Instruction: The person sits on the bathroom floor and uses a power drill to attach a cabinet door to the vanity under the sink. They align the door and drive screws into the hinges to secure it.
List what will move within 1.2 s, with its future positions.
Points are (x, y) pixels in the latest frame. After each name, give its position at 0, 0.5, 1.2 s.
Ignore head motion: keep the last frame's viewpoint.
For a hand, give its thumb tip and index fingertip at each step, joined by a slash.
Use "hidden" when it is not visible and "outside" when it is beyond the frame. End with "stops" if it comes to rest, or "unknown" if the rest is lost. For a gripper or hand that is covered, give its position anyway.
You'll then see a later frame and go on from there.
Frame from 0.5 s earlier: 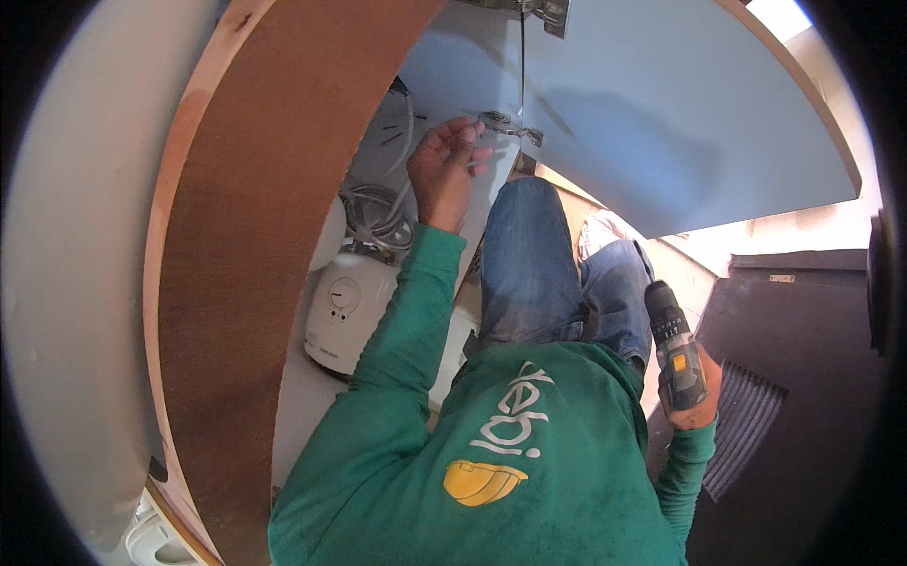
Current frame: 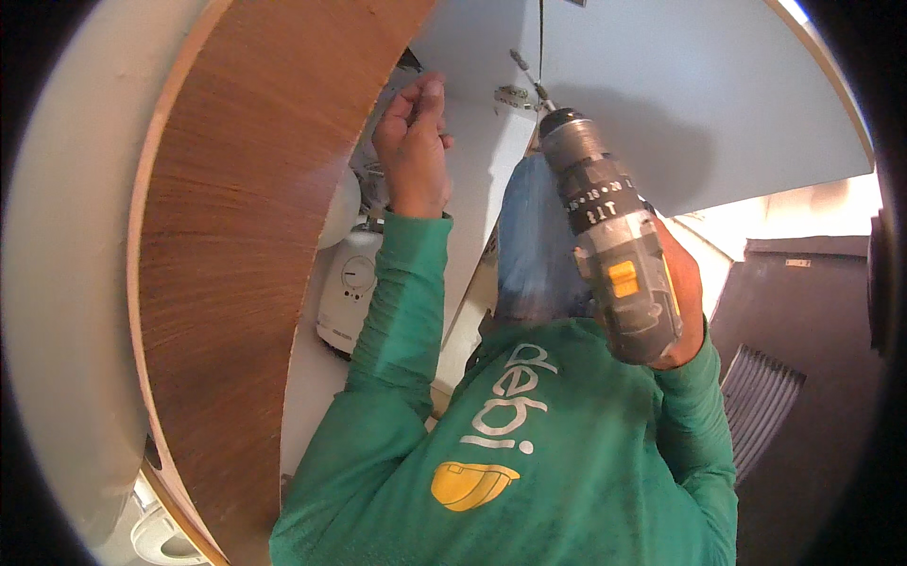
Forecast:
gray and black cordless drill: (612, 243) (609, 290) (577, 281)
small dark screws: (471, 139) (456, 145) (459, 194)
left hand: (438, 89)/(437, 83) (455, 106)/(455, 95) (442, 161)/(445, 153)
right hand: (590, 299)/(604, 233) (602, 347)/(597, 281) (587, 333)/(581, 279)

